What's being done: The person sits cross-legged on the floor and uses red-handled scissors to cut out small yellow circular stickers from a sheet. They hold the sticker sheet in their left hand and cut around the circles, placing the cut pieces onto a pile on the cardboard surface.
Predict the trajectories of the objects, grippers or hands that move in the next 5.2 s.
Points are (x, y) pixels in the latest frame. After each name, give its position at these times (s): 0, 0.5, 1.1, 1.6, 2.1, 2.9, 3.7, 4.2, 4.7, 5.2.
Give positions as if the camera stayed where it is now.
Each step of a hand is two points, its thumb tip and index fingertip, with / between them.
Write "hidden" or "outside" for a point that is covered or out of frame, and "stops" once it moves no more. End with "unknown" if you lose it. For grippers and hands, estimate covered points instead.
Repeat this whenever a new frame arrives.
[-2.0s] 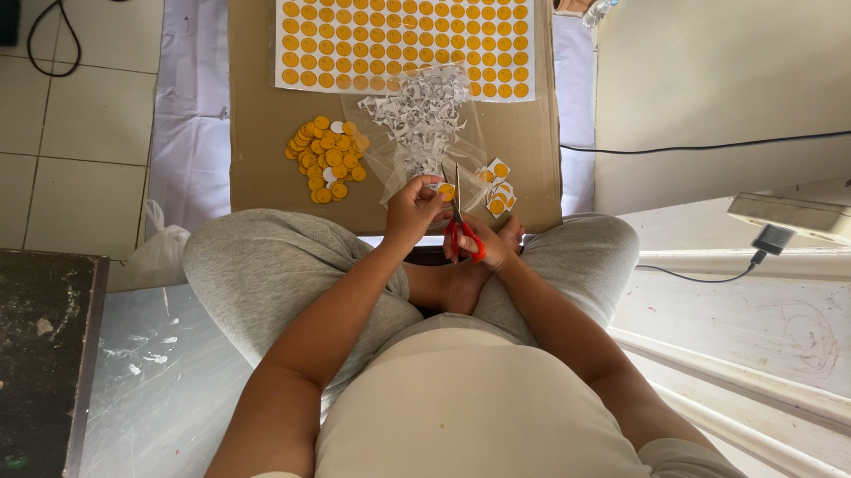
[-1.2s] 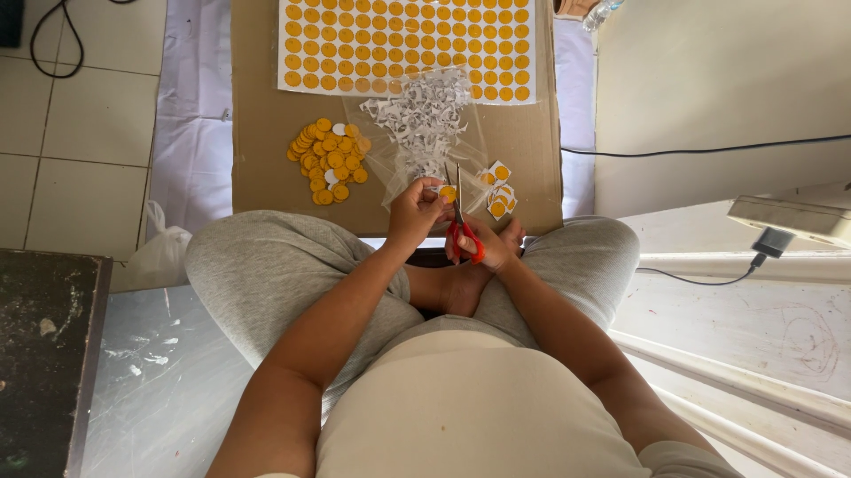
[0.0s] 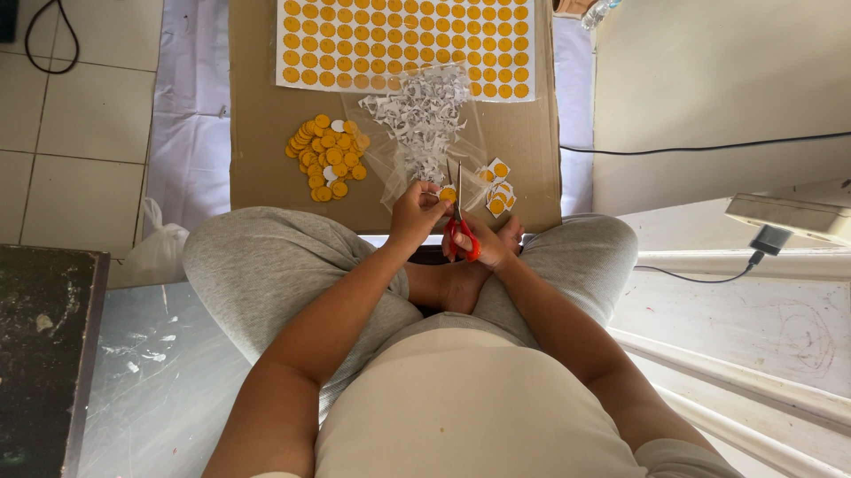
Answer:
left hand: (447, 204)/(438, 190) (450, 204)/(438, 192) (436, 195)/(439, 178) (437, 194)/(444, 176) (438, 196)/(442, 178) (442, 199)/(440, 183) (442, 200)/(437, 186) (434, 192)/(440, 179) stops

